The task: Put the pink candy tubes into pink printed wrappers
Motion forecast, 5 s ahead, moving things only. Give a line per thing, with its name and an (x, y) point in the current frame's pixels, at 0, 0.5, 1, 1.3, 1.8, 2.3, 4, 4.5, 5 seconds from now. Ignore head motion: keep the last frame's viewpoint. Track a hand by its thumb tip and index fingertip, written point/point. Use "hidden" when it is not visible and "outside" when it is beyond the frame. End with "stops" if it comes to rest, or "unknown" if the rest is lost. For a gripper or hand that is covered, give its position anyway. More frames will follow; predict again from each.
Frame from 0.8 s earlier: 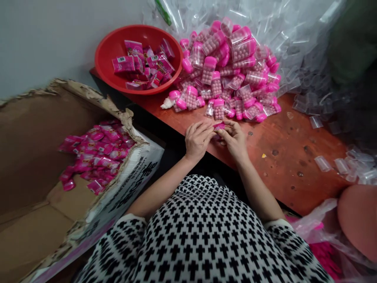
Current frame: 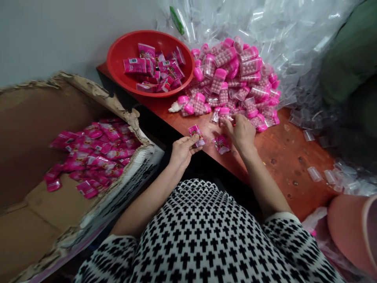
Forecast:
pink printed wrapper: (196, 136) (189, 129) (197, 129) (200, 126) (207, 124) (206, 127) hidden hidden hidden
pink-capped candy tube: (224, 116) (218, 128) (209, 144) (209, 142) (210, 142) (211, 140) hidden hidden hidden
pink printed wrapper: (222, 145) (222, 145) (222, 145) (222, 145) (222, 145) (222, 145) (227, 144) (225, 142) (206, 137)
left hand: (199, 133)/(197, 139) (189, 126)/(191, 129) (197, 126)/(198, 131) (202, 127)/(202, 132) (211, 130)/(206, 139) (212, 132)/(209, 137) (225, 145)/(227, 142) (223, 147)/(225, 142) (208, 138)/(207, 141)
right hand: (223, 121)/(231, 119) (221, 129)/(217, 131) (212, 145)/(209, 144) (211, 146)/(208, 142) (212, 143)/(208, 143) (211, 144)/(214, 140) unknown

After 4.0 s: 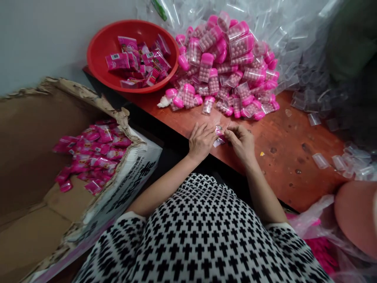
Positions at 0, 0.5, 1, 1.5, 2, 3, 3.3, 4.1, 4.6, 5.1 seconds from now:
pink printed wrapper: (219, 136) (216, 134) (194, 130) (174, 130) (180, 126) (191, 124) (191, 124) (180, 122) (180, 120) (179, 126)
pink-capped candy tube: (208, 105) (208, 105) (208, 105) (207, 107) (197, 142) (199, 145) (198, 142) (191, 140) (192, 135) (188, 137)
left hand: (218, 138)/(221, 134) (216, 140)/(217, 134) (196, 131)/(197, 134) (178, 124)/(177, 133) (186, 126)/(186, 132) (200, 133)/(199, 140) (199, 133)/(199, 140) (192, 131)/(192, 137) (190, 127)/(191, 132) (188, 134)/(193, 139)

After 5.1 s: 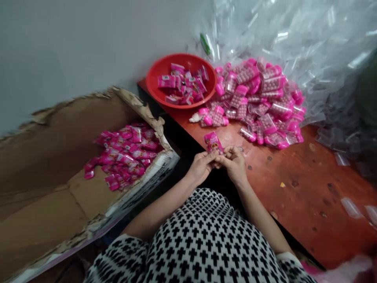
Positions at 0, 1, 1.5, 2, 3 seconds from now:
small stack of pink printed wrappers: hidden hidden hidden (162, 78) (208, 154)
left hand: (219, 151)/(220, 156) (162, 77)/(166, 72) (164, 82)/(165, 78) (166, 80)/(165, 78) (196, 130)/(202, 149)
right hand: (215, 157)/(225, 152) (223, 150)/(224, 153) (222, 149)/(222, 153) (224, 144)/(225, 147) (204, 148)/(209, 157)

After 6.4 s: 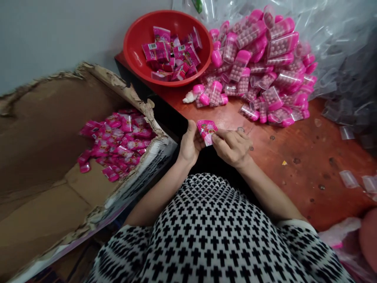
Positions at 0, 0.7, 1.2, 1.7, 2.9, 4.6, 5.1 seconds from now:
small stack of pink printed wrappers: (207, 131) (227, 128) (222, 131) (217, 133) (221, 132) (220, 129) (228, 129)
heap of wrapped pink candy tubes: (118, 142) (118, 142) (118, 142) (120, 147) (121, 158) (106, 159) (106, 159)
left hand: (193, 117)/(208, 126) (207, 106)/(206, 103) (200, 106)/(194, 102) (148, 134)/(149, 128) (120, 162)/(115, 165) (126, 138)/(128, 133) (224, 135)/(224, 127)
right hand: (214, 139)/(209, 139) (226, 128)/(230, 122) (228, 129)/(232, 121) (226, 129)/(231, 123) (229, 132)/(233, 126) (233, 125)/(235, 122) (240, 135)/(239, 130)

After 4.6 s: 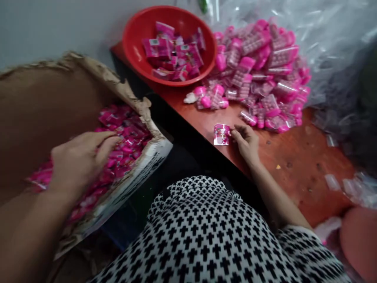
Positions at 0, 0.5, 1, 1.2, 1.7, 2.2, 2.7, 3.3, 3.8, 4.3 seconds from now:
small stack of pink printed wrappers: (221, 134) (224, 134) (224, 130) (229, 131) (226, 132) hidden hidden (227, 130) stops
pink printed wrapper: hidden hidden hidden (210, 117) (207, 124) (201, 128) (203, 128) (192, 128) (191, 123) (198, 123)
pink-capped candy tube: (217, 96) (217, 96) (217, 96) (217, 96) (217, 96) (217, 96) (217, 96) (216, 95) (211, 137) (214, 135)
left hand: (122, 141)/(124, 135) (223, 140)/(224, 131) (222, 134)/(222, 129) (212, 127)/(212, 118) (209, 137)/(213, 129) (197, 131)/(191, 124) (203, 127)/(205, 130) (196, 127)/(192, 134) (191, 118)/(193, 124) (202, 120)/(200, 126)
right hand: (233, 131)/(234, 127) (240, 140)/(238, 136) (232, 137)/(226, 138) (243, 135)/(237, 136) (233, 126)/(228, 123) (206, 122)/(205, 124) (210, 132)/(214, 129) (212, 94)/(220, 97) (211, 142)/(209, 140) (214, 138)/(213, 139)

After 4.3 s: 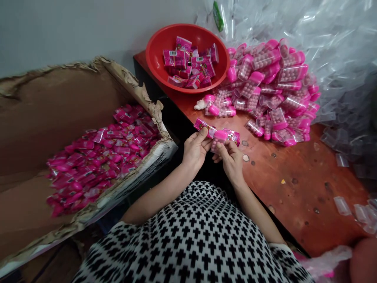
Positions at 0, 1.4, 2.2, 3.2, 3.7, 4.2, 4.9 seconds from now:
pink printed wrapper: (204, 128) (220, 123) (220, 124) (219, 128) (217, 129) (214, 131) (211, 138)
pink-capped candy tube: (219, 141) (218, 143) (219, 143) (219, 147) (218, 148) (216, 148) (214, 148)
left hand: (208, 126)/(206, 132) (226, 136)/(221, 141) (224, 137)/(222, 142) (223, 143)/(219, 147) (222, 140)/(217, 145) (219, 141)/(216, 147) (219, 145)/(216, 150)

